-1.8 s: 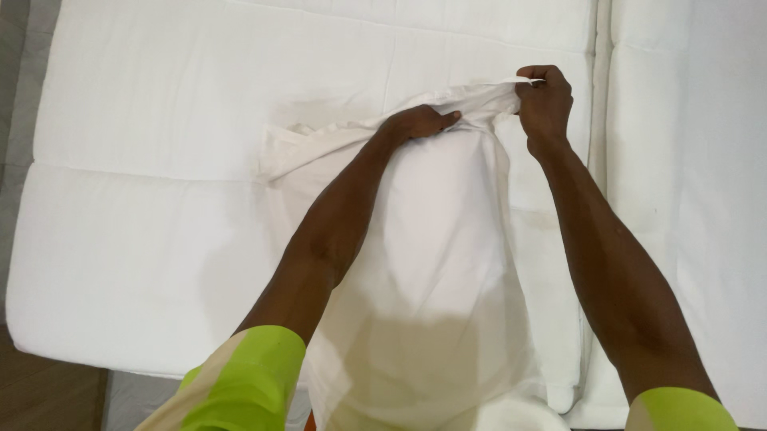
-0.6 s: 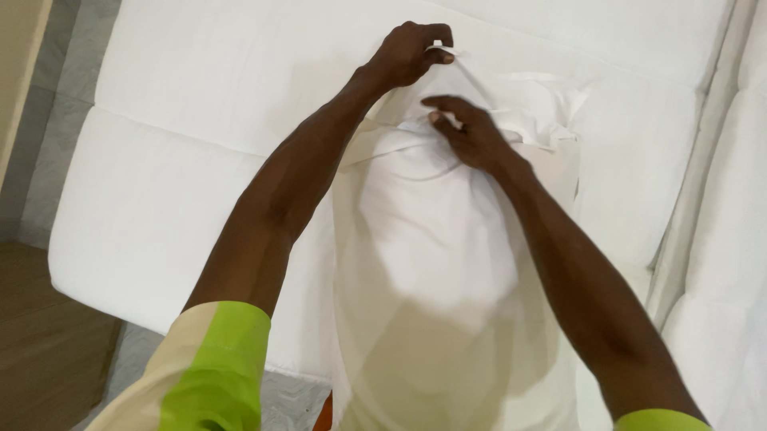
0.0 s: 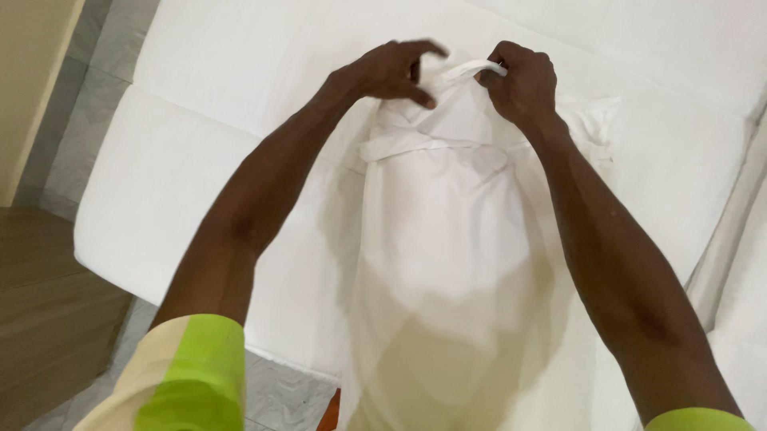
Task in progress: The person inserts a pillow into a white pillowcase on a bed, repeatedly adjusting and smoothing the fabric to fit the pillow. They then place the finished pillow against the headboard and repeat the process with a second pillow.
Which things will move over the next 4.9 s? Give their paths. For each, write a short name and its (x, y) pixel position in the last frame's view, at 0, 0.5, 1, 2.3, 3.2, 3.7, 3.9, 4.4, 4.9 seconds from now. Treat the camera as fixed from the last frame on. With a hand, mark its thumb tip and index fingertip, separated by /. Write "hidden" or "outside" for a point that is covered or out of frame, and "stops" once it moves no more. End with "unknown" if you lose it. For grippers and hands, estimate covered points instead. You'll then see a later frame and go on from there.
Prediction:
pillow in white pillowcase: (465, 281) (470, 288) (472, 287) (477, 276) (477, 269) (492, 277) (492, 286) (473, 290) (463, 292)
left hand: (428, 104)/(435, 63) (390, 79)/(386, 88) (385, 73)/(384, 86) (380, 80)/(375, 80) (447, 116)/(423, 129) (458, 140)/(437, 139) (450, 140)/(430, 148) (423, 123)/(409, 112) (412, 142)/(411, 140)
right hand: (477, 72)/(493, 72) (394, 145)/(397, 137) (431, 74)/(434, 68) (633, 87)/(651, 81) (593, 127)/(604, 114) (552, 153)/(562, 162) (548, 151)/(560, 164) (485, 121)/(494, 129) (421, 166)/(437, 159)

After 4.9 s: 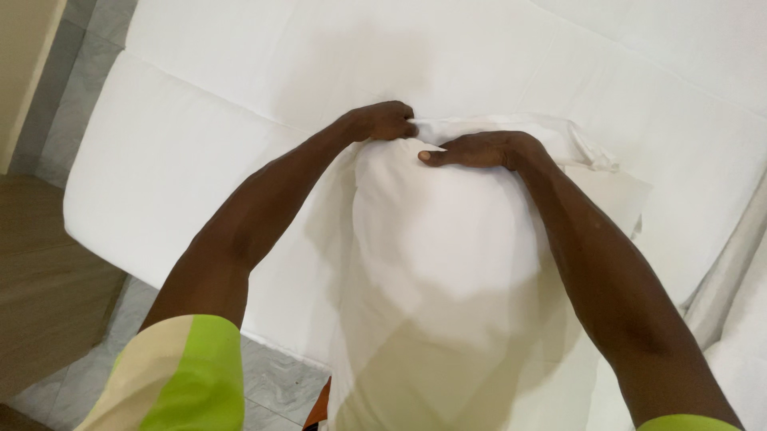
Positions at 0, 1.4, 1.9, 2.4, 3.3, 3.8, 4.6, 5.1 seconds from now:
pillow in white pillowcase: (461, 287) (501, 263) (519, 236) (523, 235) (498, 270) (498, 284) (489, 272) (504, 279)
left hand: (413, 131)/(411, 130) (462, 57)/(463, 39) (669, 126)/(650, 129) (684, 89)/(641, 84) (424, 78)/(408, 67) (413, 156)/(420, 151) (414, 78)/(407, 83) (407, 112)/(413, 84)
right hand: (419, 157)/(438, 150) (646, 100)/(661, 93) (738, 27)/(755, 28) (748, 19)/(766, 11) (747, 115)/outside (644, 231)/(647, 230) (671, 149)/(672, 157) (688, 158)/(678, 167)

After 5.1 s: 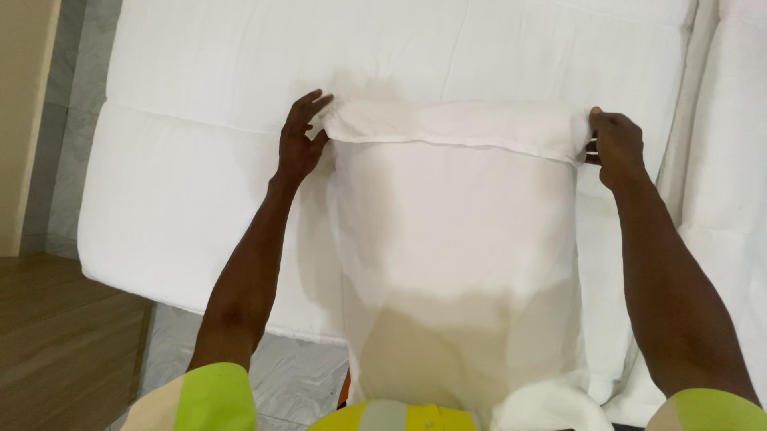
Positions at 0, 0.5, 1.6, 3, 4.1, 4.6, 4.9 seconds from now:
pillow in white pillowcase: (459, 261) (447, 260) (447, 250) (468, 227) (437, 253) (435, 237) (437, 236)
left hand: (329, 128)/(326, 102) (334, 159)/(333, 162) (317, 149)/(322, 145) (463, 98)/(470, 92) (340, 256)/(337, 246) (346, 212)/(358, 206) (346, 211)/(358, 209)
right hand: (591, 110)/(589, 121) (581, 139)/(580, 136) (574, 157)/(577, 152) (619, 273)/(620, 268) (571, 330)/(574, 334) (570, 352)/(572, 351) (563, 301)/(566, 301)

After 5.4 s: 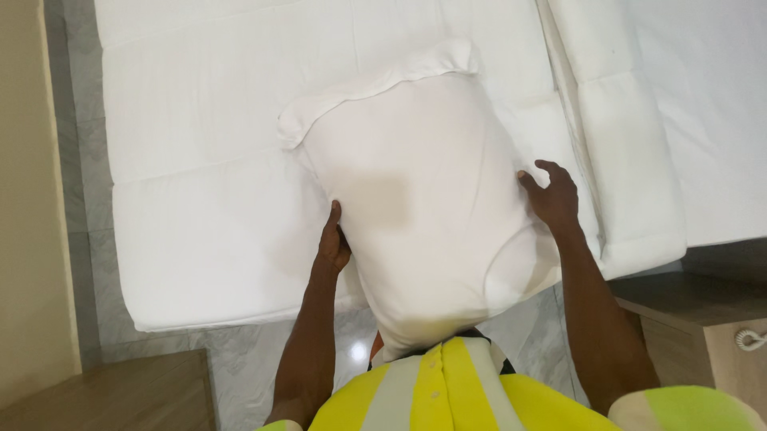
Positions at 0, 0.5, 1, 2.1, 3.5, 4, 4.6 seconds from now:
pillow in white pillowcase: (413, 194) (445, 175) (518, 150) (490, 70) (480, 88) (473, 94) (483, 87)
left hand: (333, 200)/(349, 201) (339, 157)/(372, 148) (450, 119)/(449, 95) (470, 40)/(438, 17) outside outside outside
right hand: (519, 175)/(541, 164) (584, 275)/(598, 240) (677, 323)/(642, 266) (519, 16)/(524, 24) outside outside outside

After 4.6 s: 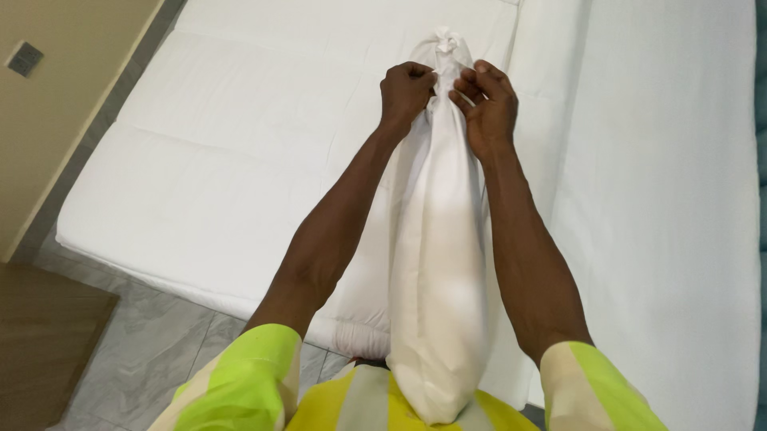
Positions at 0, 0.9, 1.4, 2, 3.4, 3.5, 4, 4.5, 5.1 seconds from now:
pillow in white pillowcase: (440, 233) (454, 228) (465, 226) (442, 205) (507, 222) (505, 224) (502, 222) (603, 201) (704, 171)
left hand: (434, 77)/(435, 77) (450, 256)/(418, 263) (493, 424)/(503, 384) (479, 347)/(497, 333) (411, 258)/(411, 260) (413, 254)/(417, 256) (434, 237)/(452, 245) (579, 227)/(581, 204) (627, 30)/outside
right hand: (476, 74)/(474, 72) (507, 184)/(501, 198) (517, 256)/(514, 266) (509, 220)/(493, 223) (582, 248)/(605, 235) (580, 243)/(604, 238) (588, 256)/(604, 257) (681, 284)/(682, 269) (724, 276)/outside

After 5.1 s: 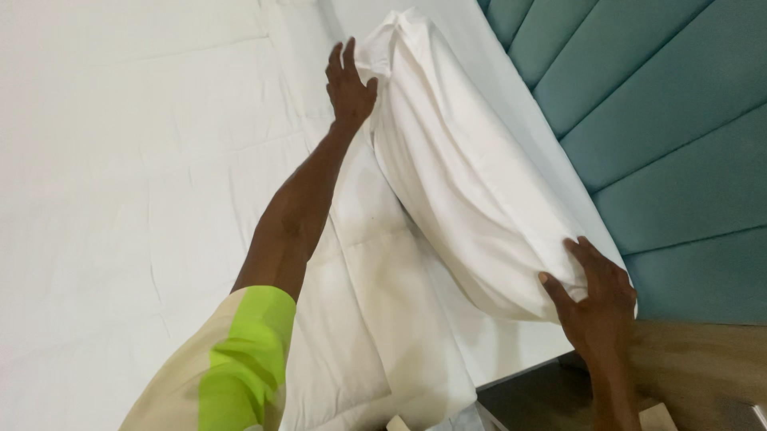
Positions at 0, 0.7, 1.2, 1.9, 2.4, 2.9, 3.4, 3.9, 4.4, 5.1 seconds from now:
pillow in white pillowcase: (485, 186) (476, 185) (478, 186) (466, 183) (476, 180) (478, 183) (474, 206) (490, 201) (490, 183) (439, 292)
left hand: (374, 81)/(350, 41) (349, 54)/(352, 61) (400, 70)/(393, 62) (344, 87)/(347, 96) (377, 66)/(375, 59) (370, 85)/(372, 88) (374, 89)/(369, 77) (389, 115)/(386, 92) (388, 110)/(386, 78) outside/(339, 413)
right hand: (540, 278)/(567, 244) (559, 284)/(582, 252) (547, 280)/(572, 250) (548, 279)/(569, 249) (546, 272)/(569, 243) (557, 271)/(579, 242) (616, 290)/(612, 283) (530, 311)/(537, 305) (546, 297)/(553, 289) (452, 185)/(457, 164)

